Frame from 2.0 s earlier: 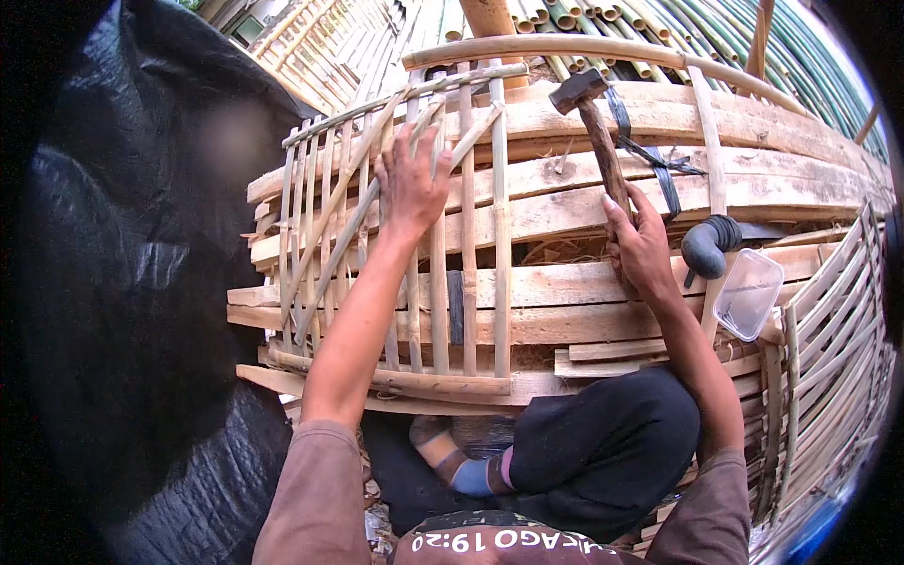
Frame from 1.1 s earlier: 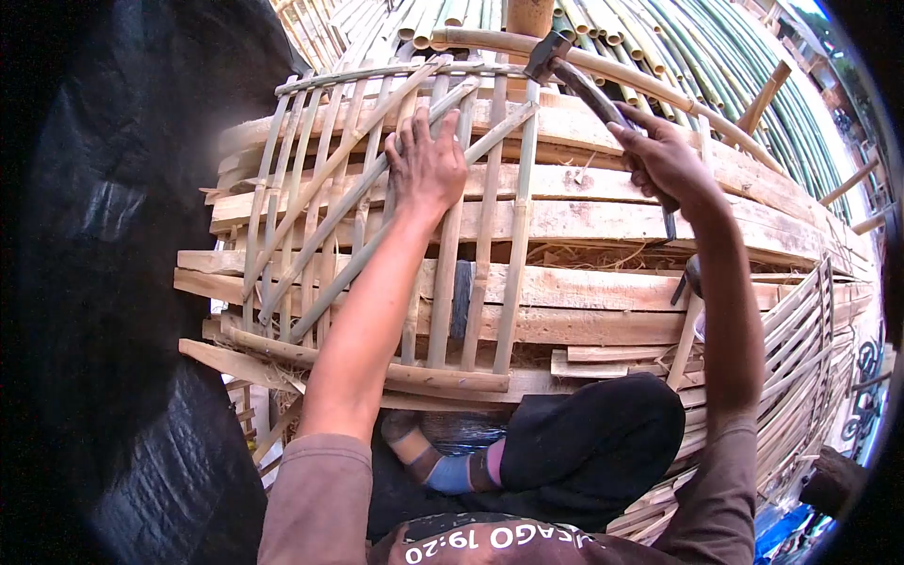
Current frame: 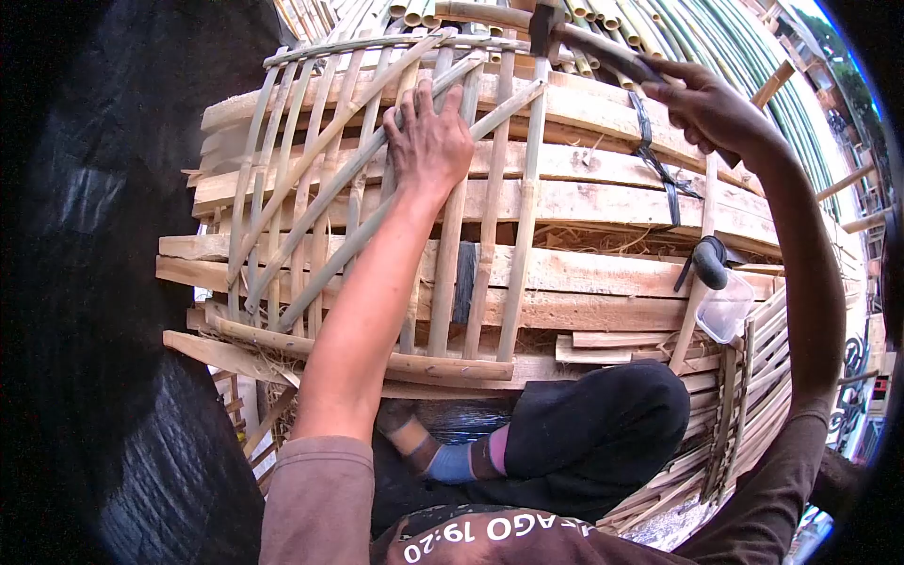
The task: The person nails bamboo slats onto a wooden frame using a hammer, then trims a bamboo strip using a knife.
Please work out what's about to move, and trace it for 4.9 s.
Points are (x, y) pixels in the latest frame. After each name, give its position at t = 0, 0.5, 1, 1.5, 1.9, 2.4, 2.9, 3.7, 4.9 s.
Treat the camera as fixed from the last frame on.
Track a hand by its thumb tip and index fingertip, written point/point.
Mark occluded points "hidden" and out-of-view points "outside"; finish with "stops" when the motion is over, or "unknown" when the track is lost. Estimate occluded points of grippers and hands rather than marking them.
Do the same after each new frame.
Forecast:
hammer with wooden handle: (607, 54) (608, 32) (576, 113) (626, 99) (608, 103) (609, 120) (587, 121) (587, 110) (642, 153)
left hand: (455, 117)/(453, 86) (455, 115)/(454, 85) (454, 116)/(450, 83) (454, 114)/(453, 83) (451, 118)/(447, 89) (452, 115)/(450, 86) (451, 116)/(448, 86) (450, 117)/(448, 88) (486, 145)/(472, 117)
right hand: (648, 86)/(642, 63) (646, 77)/(639, 55) (601, 174)/(608, 127) (631, 171)/(648, 130) (617, 175)/(630, 131) (616, 184)/(623, 136) (608, 187)/(612, 136) (611, 173)/(616, 122) (639, 202)/(655, 175)

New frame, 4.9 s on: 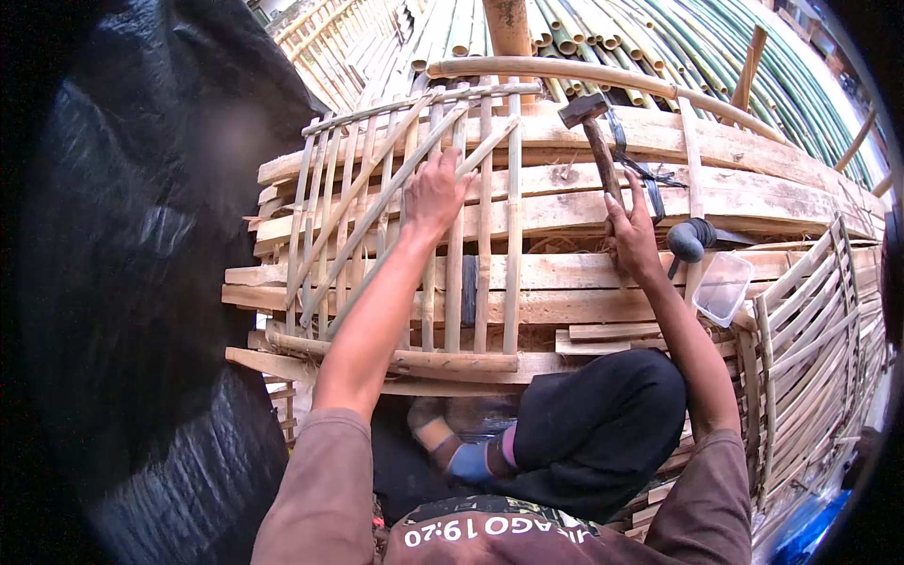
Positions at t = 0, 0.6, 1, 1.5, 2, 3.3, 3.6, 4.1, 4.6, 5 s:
hammer with wooden handle: (602, 155) (594, 159) (596, 157) (600, 161) (593, 164) (603, 196) stops
left hand: (474, 177)/(459, 157) (384, 339)/(342, 317) (370, 339)/(331, 319) (364, 382)/(332, 363) (415, 433)/(399, 413) (401, 423)/(386, 404) (402, 421)/(388, 404) stops
right hand: (609, 199)/(626, 174) (603, 200)/(617, 170) (602, 203)/(620, 169) (607, 206)/(623, 169) (598, 216)/(622, 177) (736, 309)/(751, 297) (740, 306)/(755, 292) (719, 293)/(714, 286) (719, 298)/(714, 303) (722, 298)/(719, 299)

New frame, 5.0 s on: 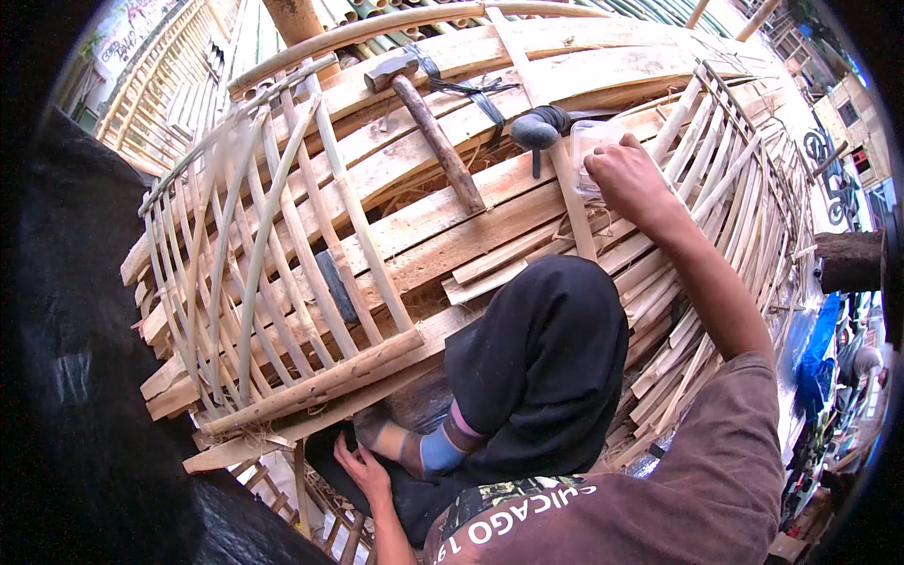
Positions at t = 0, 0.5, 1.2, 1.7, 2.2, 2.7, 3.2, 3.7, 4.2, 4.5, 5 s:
hammer with wooden handle: (428, 131) (428, 131) (428, 131) (428, 131) (428, 131) (428, 131) (428, 131) (428, 131) (428, 131) (428, 131) (415, 114)
small metal nail: hidden hidden hidden hidden hidden hidden hidden (389, 342) (342, 438) hidden hidden
left hand: (359, 446)/(340, 433) (361, 444)/(341, 432) (363, 442)/(346, 432) (366, 441)/(350, 432) (367, 440)/(351, 432) (367, 442)/(351, 434) (368, 439)/(352, 432) (362, 434)/(329, 418) (345, 443)/(339, 438) (235, 408)/(235, 403) (237, 396)/(234, 396)
right hand: (603, 172)/(600, 176) (604, 165)/(608, 170) (598, 167)/(593, 166) (595, 175)/(590, 167) (594, 181)/(585, 170) (594, 180)/(590, 175) (593, 147)/(593, 153) (403, 348)/(397, 337) (356, 450)/(347, 438) (363, 405)/(348, 367) (431, 174)/(447, 123)

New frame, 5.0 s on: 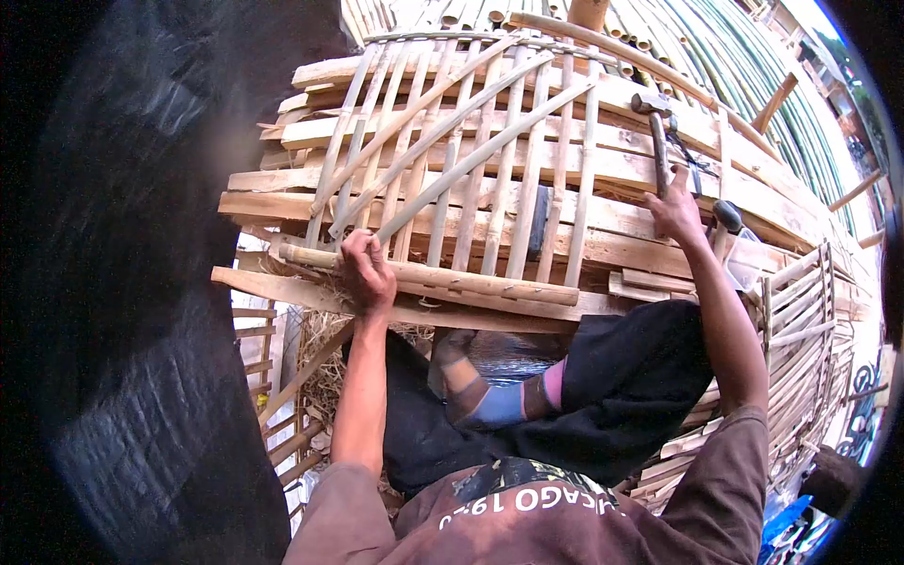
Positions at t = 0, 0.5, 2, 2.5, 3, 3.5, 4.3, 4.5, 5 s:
hammer with wooden handle: (660, 148) (659, 148) (659, 149) (672, 147) (511, 198) (422, 215) (411, 226) (410, 219) (402, 223)
left hand: (373, 240)/(370, 238) (390, 245)/(388, 243) (378, 203)/(372, 202) (379, 206)/(374, 205) (380, 210)/(373, 207) stops
right hand: (649, 195)/(676, 170) (660, 199)/(678, 162) (657, 198)/(673, 163) (666, 192)/(674, 195) (529, 260)/(542, 249) (450, 270)/(463, 247) (447, 278)/(456, 254) stops

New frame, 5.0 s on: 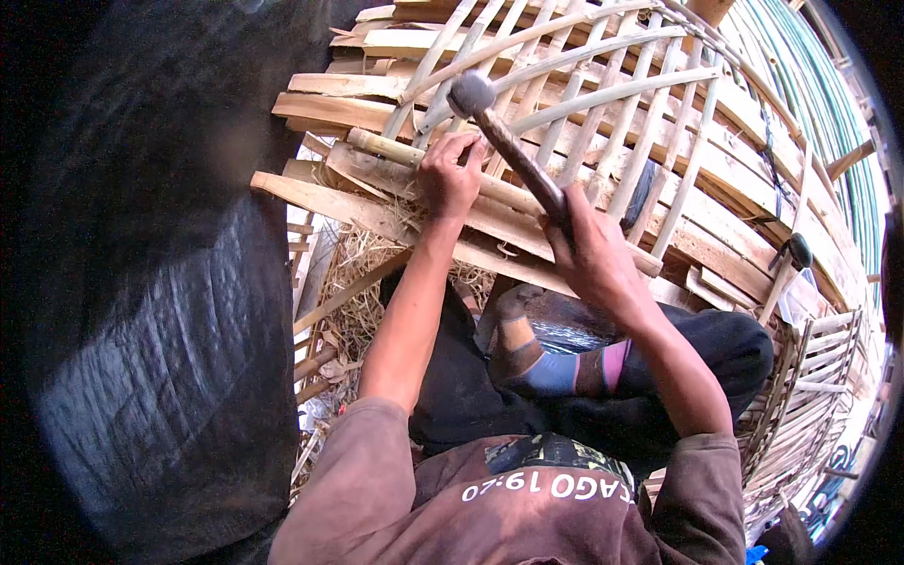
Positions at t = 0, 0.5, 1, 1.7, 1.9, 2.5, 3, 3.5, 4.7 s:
hammer with wooden handle: (516, 157) (521, 169) (522, 176) (524, 169) (531, 145) (515, 170) (525, 152) (521, 143) (526, 172)

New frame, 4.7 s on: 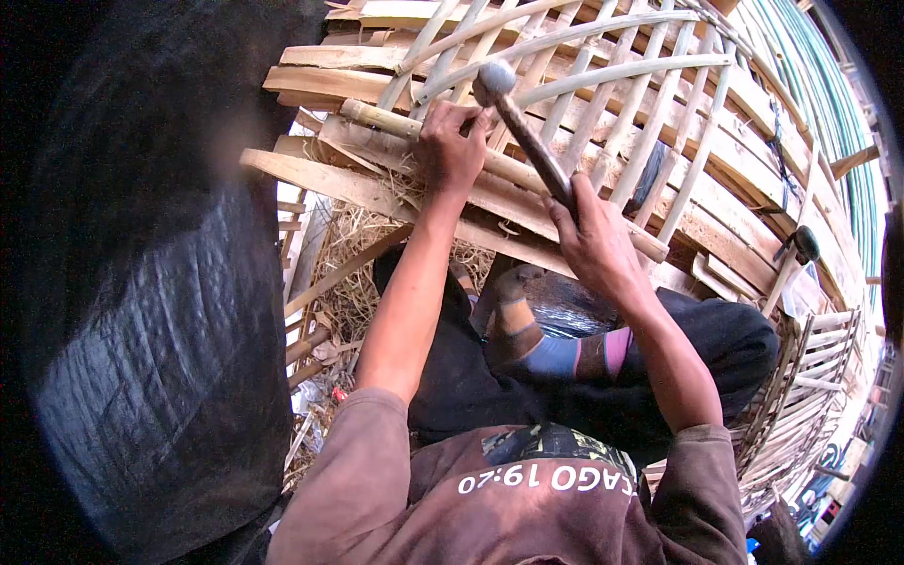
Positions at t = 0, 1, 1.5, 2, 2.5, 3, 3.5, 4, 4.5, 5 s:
hammer with wooden handle: (533, 145) (533, 129) (559, 136) (530, 148) (552, 140) (529, 143) (526, 134) (523, 147) (525, 134) (541, 143)
left hand: (485, 116)/(477, 115) (485, 114)/(477, 114) (491, 125)/(480, 113) (430, 78)/(416, 57) (456, 123)/(409, 48) (462, 133)/(409, 49) unknown
right hand: (555, 204)/(573, 194) (558, 207)/(576, 195) (572, 206)/(592, 204) (548, 209)/(572, 207) (564, 203)/(580, 201) (547, 208)/(567, 199) (548, 200)/(571, 198) (539, 199)/(557, 199) (542, 197)/(562, 197) (550, 209)/(566, 208)

